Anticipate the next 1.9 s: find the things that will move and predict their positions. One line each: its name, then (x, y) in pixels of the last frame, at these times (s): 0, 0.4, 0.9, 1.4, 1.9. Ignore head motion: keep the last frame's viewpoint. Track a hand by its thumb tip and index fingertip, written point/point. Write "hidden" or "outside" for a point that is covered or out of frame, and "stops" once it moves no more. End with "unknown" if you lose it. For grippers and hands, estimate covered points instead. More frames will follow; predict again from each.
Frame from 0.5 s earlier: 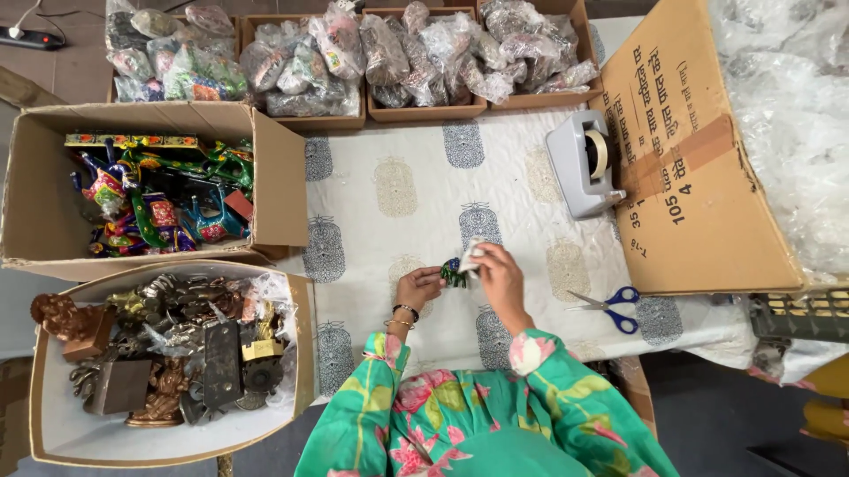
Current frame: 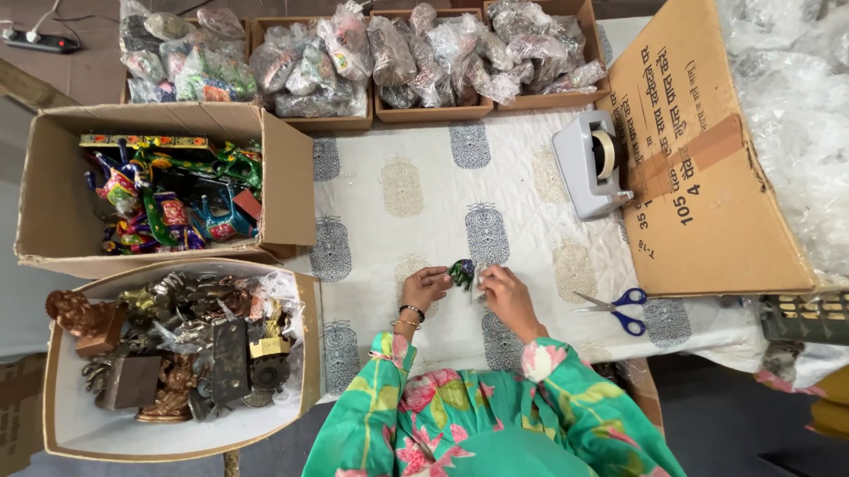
small green painted figurine: (462, 273) (469, 270) (456, 273) (464, 265) (503, 258)
small white cloth: (480, 282) (483, 287) (464, 263) (482, 257) (525, 258)
right hand: (488, 289)/(482, 286) (480, 300)/(482, 296) (459, 285)/(458, 257) (477, 261)/(480, 244) (519, 258)/(524, 243)

